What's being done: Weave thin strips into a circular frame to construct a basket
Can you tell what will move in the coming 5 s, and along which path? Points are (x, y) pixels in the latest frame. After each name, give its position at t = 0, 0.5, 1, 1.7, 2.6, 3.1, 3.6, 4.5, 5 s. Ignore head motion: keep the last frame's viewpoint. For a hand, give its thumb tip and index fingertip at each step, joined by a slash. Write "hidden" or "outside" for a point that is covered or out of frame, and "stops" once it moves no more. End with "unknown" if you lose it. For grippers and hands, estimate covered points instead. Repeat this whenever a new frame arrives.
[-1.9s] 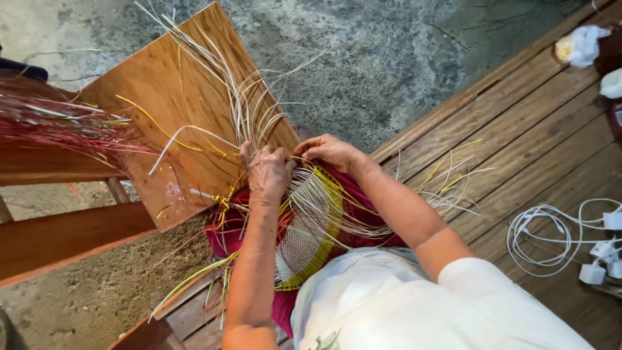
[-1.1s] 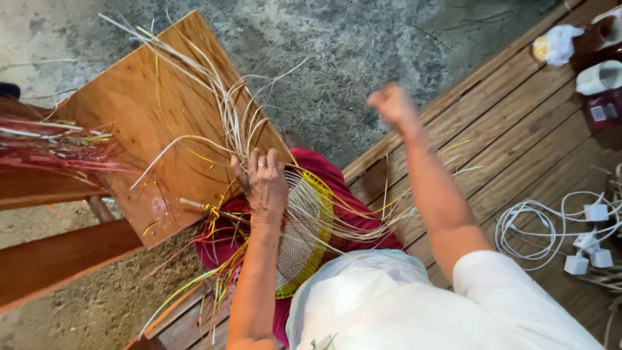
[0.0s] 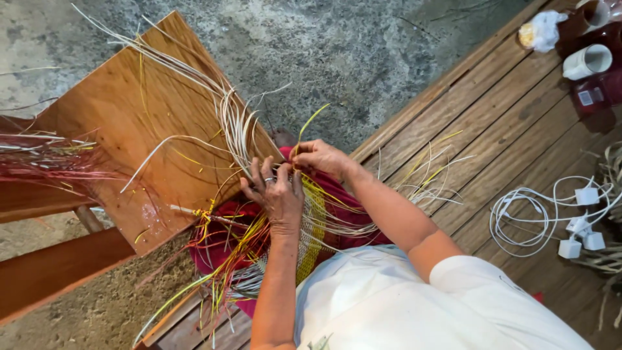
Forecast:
long yellow weaving strip: (303, 130) (305, 150) (297, 167) (298, 175) (295, 174) (289, 166) (295, 172) (243, 158) (108, 149)
left hand: (299, 171)/(290, 168) (301, 179)/(292, 172) (299, 179)/(291, 175) (298, 184)/(290, 174) (298, 182)/(291, 177) (291, 169)/(286, 173) (298, 178)/(293, 174) (244, 170)/(224, 156) (100, 216)/(71, 174)
right hand: (295, 163)/(290, 157) (299, 167)/(292, 162) (301, 166)/(298, 164) (310, 185)/(293, 159) (304, 180)/(292, 159) (304, 185)/(292, 159) (300, 183)/(289, 160) (299, 184)/(287, 167) (299, 183)/(286, 172)

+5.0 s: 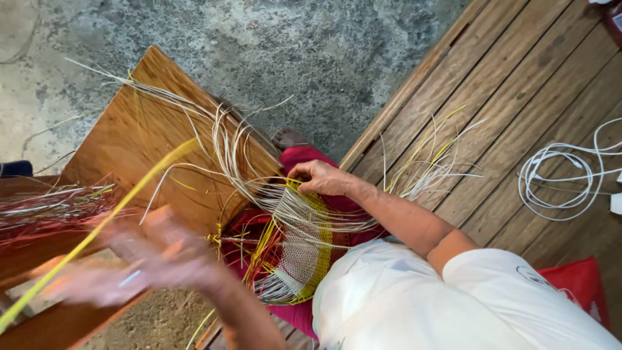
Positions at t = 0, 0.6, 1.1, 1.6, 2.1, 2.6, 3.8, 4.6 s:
long yellow weaving strip: (121, 206) (169, 163) (192, 191) (194, 191) (212, 188) (207, 183) (191, 169) (189, 167)
left hand: (129, 264)/(97, 235) (276, 177)/(281, 159) (281, 189)/(275, 193) (282, 189)/(279, 190) (282, 183)/(279, 180) (280, 180)/(279, 181) (275, 180)/(270, 180) (280, 178)/(280, 177)
right hand: (302, 191)/(288, 183) (298, 191)/(279, 179) (295, 190)/(279, 174) (297, 190)/(281, 167) stops

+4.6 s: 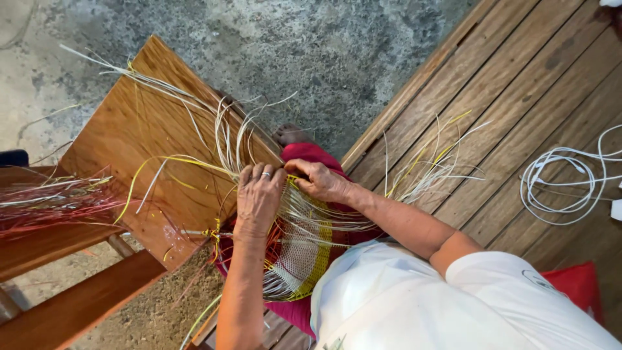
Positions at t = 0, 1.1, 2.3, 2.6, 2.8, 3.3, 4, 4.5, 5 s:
round woven basket frame: (276, 237) (276, 234) (286, 237) (289, 237) (289, 235) (287, 237) (286, 235) (276, 234) (282, 239)
long yellow weaving strip: (190, 161) (188, 156) (189, 171) (193, 170) (191, 170) (323, 127) (291, 162) (290, 144) (227, 163)
left hand: (282, 176)/(283, 175) (286, 177)/(281, 177) (278, 179)/(271, 179) (281, 177)/(274, 177) (282, 176)/(270, 169) (281, 179)/(266, 163) (272, 174)/(266, 161) (295, 177)/(286, 176) (300, 175)/(294, 175)
right hand: (296, 182)/(284, 167) (296, 180)/(282, 163) (296, 179)/(291, 174) (287, 171)/(279, 167) (291, 167)/(283, 158) (341, 71)/(341, 74) (296, 166)/(294, 167) (295, 164)/(294, 163) (272, 229)/(268, 229)

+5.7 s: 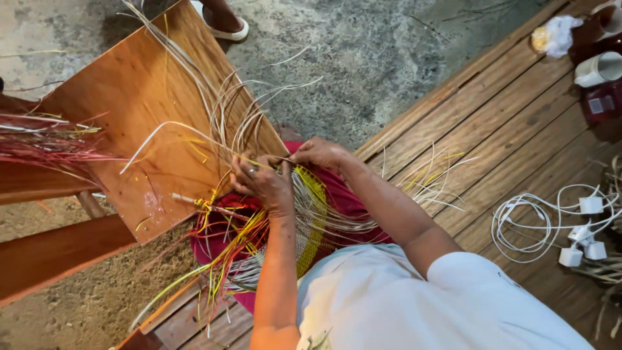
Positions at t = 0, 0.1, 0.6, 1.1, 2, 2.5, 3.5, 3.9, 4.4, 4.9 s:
round woven basket frame: (264, 224) (265, 222) (270, 221) (274, 212) (271, 218) (269, 213) (274, 208) (282, 206) (283, 209) (278, 217)
long yellow weaving strip: (258, 163) (256, 162) (320, 131) (202, 259) (387, 178) (337, 86) (302, 129) (319, 129) (335, 57) (244, 250)
left hand: (286, 162)/(270, 158) (285, 160)/(267, 153) (313, 160)/(288, 158) (242, 225)/(235, 234) (291, 154)/(277, 145) (308, 155)/(296, 157) (287, 150)/(276, 157) (290, 155)/(273, 146) (301, 165)/(307, 167) (296, 169)/(297, 169)
right hand: (295, 160)/(295, 162) (295, 158)/(294, 159) (352, 87)/(346, 88) (292, 186)/(296, 191) (297, 148)/(296, 149) (353, 57)/(352, 53) (291, 148)/(298, 155) (290, 142)/(285, 144) (327, 69)/(326, 78) (291, 151)/(287, 154)

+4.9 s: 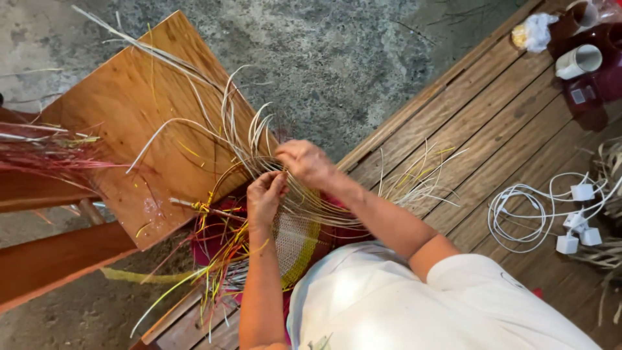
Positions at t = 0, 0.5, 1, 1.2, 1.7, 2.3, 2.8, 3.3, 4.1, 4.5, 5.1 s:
long yellow weaving strip: (233, 261) (264, 213) (265, 215) (265, 211) (265, 208) (269, 207) (265, 209) (252, 219) (208, 268) (205, 280) (196, 274)
left hand: (282, 177)/(283, 177) (259, 205)/(256, 204) (266, 212)/(266, 205) (267, 212)/(267, 204) (267, 210)/(268, 203) (265, 212)/(267, 204) (262, 214)/(264, 207) (229, 244)/(231, 239) (227, 260)/(226, 255) (205, 296)/(200, 295) (210, 299)/(191, 292)
right hand: (274, 159)/(271, 162) (292, 169)/(289, 164) (288, 166)/(286, 166) (289, 166)/(288, 166) (296, 167)/(292, 166) (292, 170)/(291, 169) (291, 170)/(292, 173) (290, 172)/(291, 173) (228, 253)/(228, 249) (225, 261)/(226, 258) (223, 258)/(219, 255)

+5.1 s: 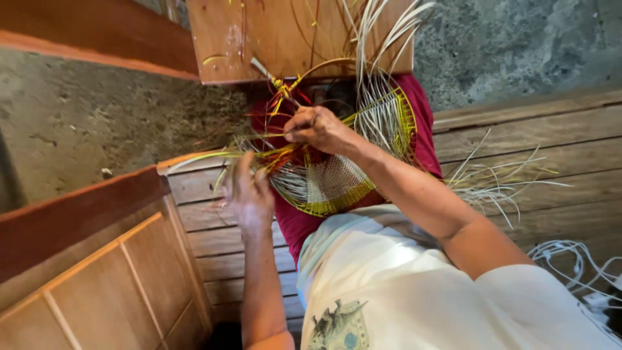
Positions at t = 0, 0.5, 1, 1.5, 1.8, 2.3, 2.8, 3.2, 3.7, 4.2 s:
long yellow weaving strip: (255, 137) (253, 142) (248, 146) (248, 148) (245, 148) (248, 149) (248, 145) (239, 147) (237, 150) (232, 144)
left hand: (261, 171)/(247, 151) (263, 180)/(262, 184) (261, 152)/(257, 154) (256, 155)/(253, 152) (260, 156)/(258, 154) (260, 159)/(255, 157) (258, 160)/(254, 162) (244, 145)/(244, 145) (254, 161)/(255, 153) (254, 161)/(254, 156)

